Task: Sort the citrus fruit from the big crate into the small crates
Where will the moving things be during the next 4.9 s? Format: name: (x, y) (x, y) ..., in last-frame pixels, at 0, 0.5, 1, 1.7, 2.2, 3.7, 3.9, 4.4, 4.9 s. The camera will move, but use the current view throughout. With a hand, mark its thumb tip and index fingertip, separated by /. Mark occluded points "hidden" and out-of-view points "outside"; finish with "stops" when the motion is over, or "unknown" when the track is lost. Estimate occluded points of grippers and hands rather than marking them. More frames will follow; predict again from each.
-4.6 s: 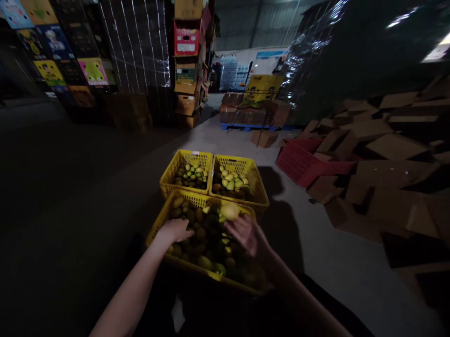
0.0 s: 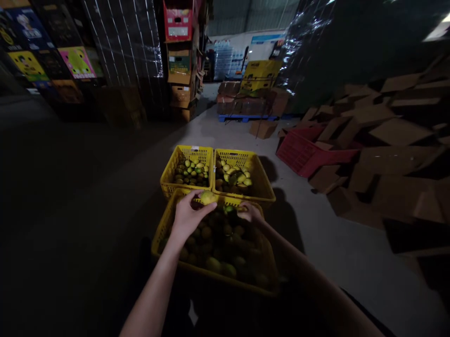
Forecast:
small yellow-green citrus fruit: (207, 198) (218, 205) (224, 202) (232, 201) (233, 202) (225, 201) (228, 202) (224, 195) (218, 191)
round yellow citrus fruit: hidden (244, 197) (246, 203) (253, 205) (257, 205) (253, 205) (254, 205) (245, 203) (236, 199)
left hand: (216, 204)/(207, 194) (228, 215)/(218, 196) (232, 211)/(222, 190) (239, 214)/(226, 193) (238, 212)/(229, 196) (231, 207)/(224, 192) (232, 210)/(228, 192) (223, 202)/(216, 189) (214, 194)/(211, 184)

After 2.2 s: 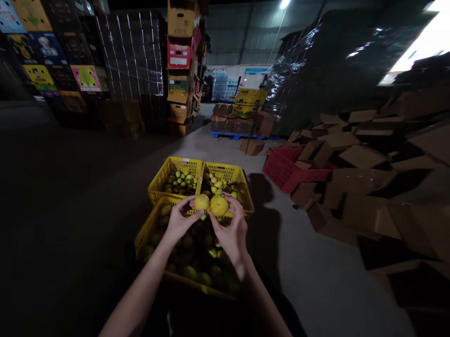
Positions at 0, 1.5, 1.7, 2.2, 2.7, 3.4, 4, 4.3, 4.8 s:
small yellow-green citrus fruit: (202, 202) (195, 201) (197, 202) (193, 196) (191, 193) (192, 202) (194, 202) (192, 204) (192, 206)
round yellow citrus fruit: (219, 205) (216, 205) (217, 205) (210, 203) (205, 200) (205, 212) stops
left hand: (203, 210)/(200, 198) (199, 207)/(196, 194) (200, 210)/(199, 194) (192, 202)/(189, 191) (186, 195)/(186, 187) (189, 197)/(197, 197) (197, 206)/(198, 201) (197, 205)/(193, 206) (189, 196)/(198, 205)
right hand: (214, 211)/(224, 197) (211, 212)/(223, 197) (213, 212)/(222, 197) (208, 214)/(216, 195) (211, 208)/(213, 197) (208, 207)/(200, 211) (210, 208)/(205, 207) (202, 217)/(214, 204) (209, 209)/(209, 204)

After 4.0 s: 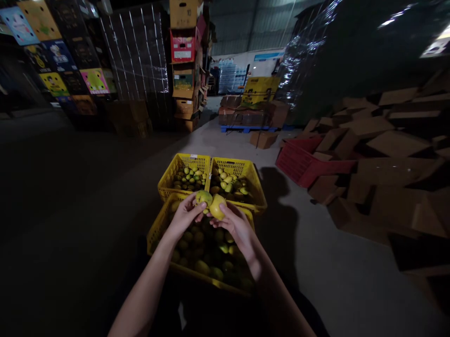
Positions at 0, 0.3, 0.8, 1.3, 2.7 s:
left hand: (206, 203)/(207, 198) (206, 202)/(202, 203) (198, 193)/(207, 202) (201, 196)/(206, 206) (212, 210)/(205, 190)
right hand: (219, 204)/(214, 204) (212, 214)/(224, 201) (218, 206)/(218, 201) (219, 202)/(216, 203) (219, 212)/(224, 195)

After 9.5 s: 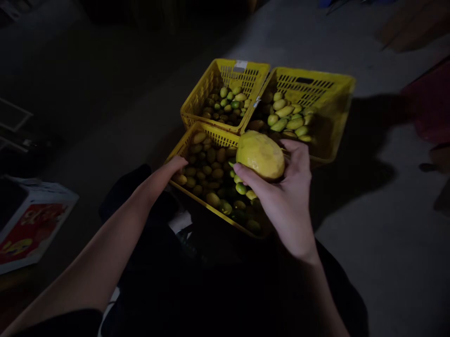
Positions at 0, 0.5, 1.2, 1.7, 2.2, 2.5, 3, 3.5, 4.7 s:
large yellow-green citrus fruit: (260, 156) (265, 154) (271, 151) (267, 171) (266, 159) (282, 153) (299, 155) (296, 159) (275, 171)
oval yellow citrus fruit: hidden hidden (217, 126) (220, 145) (240, 132) (246, 129) (248, 152) (244, 151) (228, 161)
left hand: (190, 169)/(187, 165) (196, 181)/(190, 174) (212, 111)/(229, 134) (222, 122)/(233, 123) (231, 117)/(258, 116) (239, 121)/(245, 119) (260, 146)/(264, 157) (263, 175)/(262, 129) (251, 184)/(253, 157)
right hand: (236, 165)/(271, 145) (241, 164)/(278, 140) (261, 147)/(274, 138) (290, 148)/(272, 149) (292, 135)/(280, 134) (322, 134)/(309, 125) (346, 126)/(317, 131) (333, 143)/(313, 136) (317, 162)/(287, 148)

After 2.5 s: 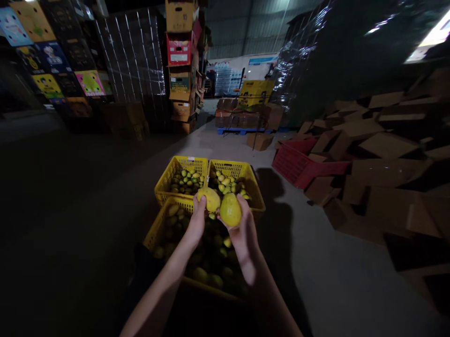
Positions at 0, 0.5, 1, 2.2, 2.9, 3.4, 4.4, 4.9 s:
large yellow-green citrus fruit: (231, 210) (238, 209) (237, 212) (231, 220) (230, 220) (222, 208) (203, 227) (207, 233)
oval yellow citrus fruit: (209, 199) (215, 212) (213, 211) (207, 219) (206, 218) (194, 201) (172, 230) (177, 229)
left hand: (204, 195)/(207, 193) (219, 207)/(223, 214) (227, 223)/(217, 199) (223, 231)/(218, 213) (222, 229)/(218, 212) (201, 199)/(191, 197) (175, 213)/(179, 219) (177, 212)/(183, 217)
right hand: (240, 198)/(235, 195) (246, 194)/(239, 197) (245, 201)/(238, 199) (243, 211)/(230, 206) (243, 211)/(231, 206) (230, 197)/(227, 198) (206, 206)/(196, 213) (210, 214)/(200, 221)

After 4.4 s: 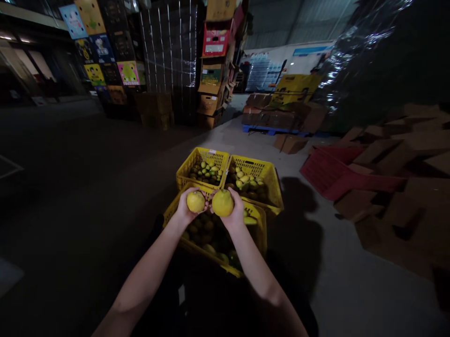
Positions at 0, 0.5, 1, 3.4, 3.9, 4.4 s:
large yellow-green citrus fruit: (223, 203) (226, 208) (229, 210) (232, 248) hidden hidden
left hand: (199, 188)/(203, 193) (201, 189)/(206, 193) (199, 193)/(207, 191) (219, 259)/(220, 261) (214, 233)/(212, 230) (208, 222)/(205, 218)
right hand: (228, 187)/(218, 191) (231, 193)/(221, 197) (235, 200)/(225, 200) (238, 237)/(235, 240) unknown

